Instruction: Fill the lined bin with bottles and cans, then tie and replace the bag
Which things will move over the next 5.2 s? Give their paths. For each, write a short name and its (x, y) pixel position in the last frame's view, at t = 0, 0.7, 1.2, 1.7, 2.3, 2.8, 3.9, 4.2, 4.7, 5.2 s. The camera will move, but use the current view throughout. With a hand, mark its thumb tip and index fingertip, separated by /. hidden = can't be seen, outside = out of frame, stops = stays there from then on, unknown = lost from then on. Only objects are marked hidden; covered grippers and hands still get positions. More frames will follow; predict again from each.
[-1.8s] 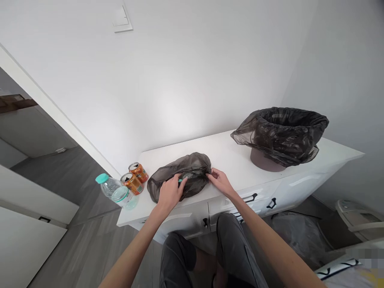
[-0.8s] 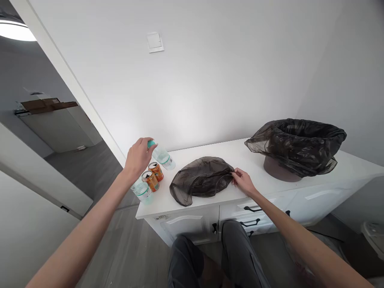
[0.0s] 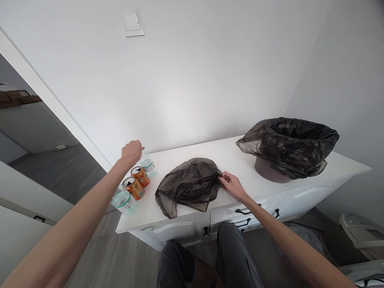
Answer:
loose black trash bag: (188, 185) (188, 199) (183, 210) (184, 218) (200, 197) (203, 195) (199, 184) (198, 181) (209, 192) (200, 199)
left hand: (144, 147)/(141, 147) (188, 191)/(189, 184) (185, 215)/(186, 211) (177, 224)/(181, 205) (160, 200)/(168, 188) (185, 197)/(179, 185) (182, 187)/(187, 165) (220, 190)/(222, 176) (203, 175)/(204, 167) (202, 213)/(209, 209)
right hand: (218, 177)/(224, 182) (219, 205)/(221, 211) (213, 179)/(215, 186) (202, 202)/(199, 195) (231, 175)/(227, 173) (230, 181)/(229, 174) (232, 189)/(229, 192) (232, 190)/(232, 183) (238, 211)/(238, 205) (202, 192)/(200, 192)

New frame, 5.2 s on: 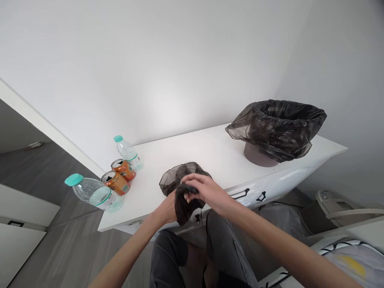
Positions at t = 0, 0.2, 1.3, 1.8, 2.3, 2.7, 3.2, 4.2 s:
loose black trash bag: (186, 190) (182, 189) (183, 180) (183, 181) (192, 167) (198, 160) (218, 141) (222, 140)
left hand: (189, 205)/(197, 200) (170, 205)/(176, 198) (185, 183)/(187, 172) (176, 186)/(178, 173) (160, 189)/(155, 179) (161, 190)/(154, 180) (161, 190)/(156, 180) (161, 194)/(158, 182)
right hand: (187, 184)/(185, 184) (178, 172)/(177, 172) (190, 174)/(187, 163) (188, 180)/(189, 169) (187, 175)/(190, 165) (185, 176)/(191, 164) (212, 151)/(216, 145) (213, 165)/(218, 155)

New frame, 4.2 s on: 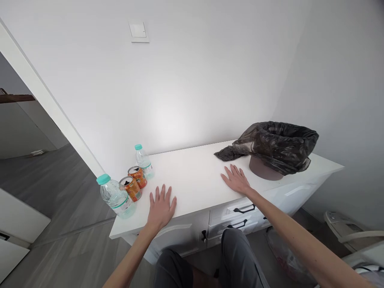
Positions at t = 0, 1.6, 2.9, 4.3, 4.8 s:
small mauve bin: (274, 155) (270, 156) (210, 170) stops
black bin liner: (279, 146) (275, 147) (210, 161) (207, 159) (206, 158)
right hand: (222, 175)/(226, 167) (294, 146)/(280, 147) (233, 176)/(232, 177) (233, 174)/(232, 177) (233, 173)/(234, 177)

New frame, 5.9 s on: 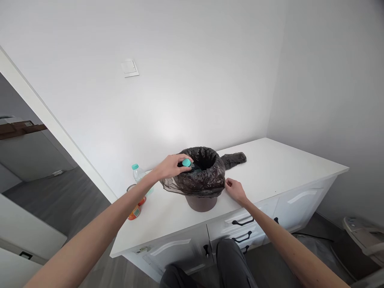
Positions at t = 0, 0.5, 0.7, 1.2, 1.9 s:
clear plastic bottle with teal cap: (141, 178) (141, 178) (141, 178) (142, 181) (163, 138)
clear plastic bottle with teal cap: (191, 166) (185, 172) stops
left hand: (192, 168)/(193, 162) (181, 157)/(183, 153) (175, 174)/(176, 164) (142, 172)/(138, 164) (145, 131)/(141, 119)

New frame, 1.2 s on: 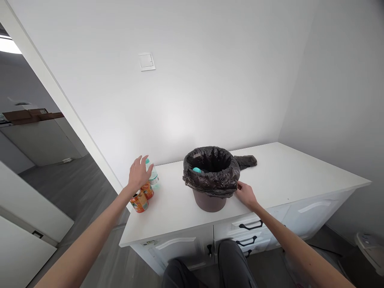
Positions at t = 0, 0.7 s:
clear plastic bottle with teal cap: (152, 174) (184, 132)
left hand: (154, 165)/(150, 157) (171, 124)/(167, 111)

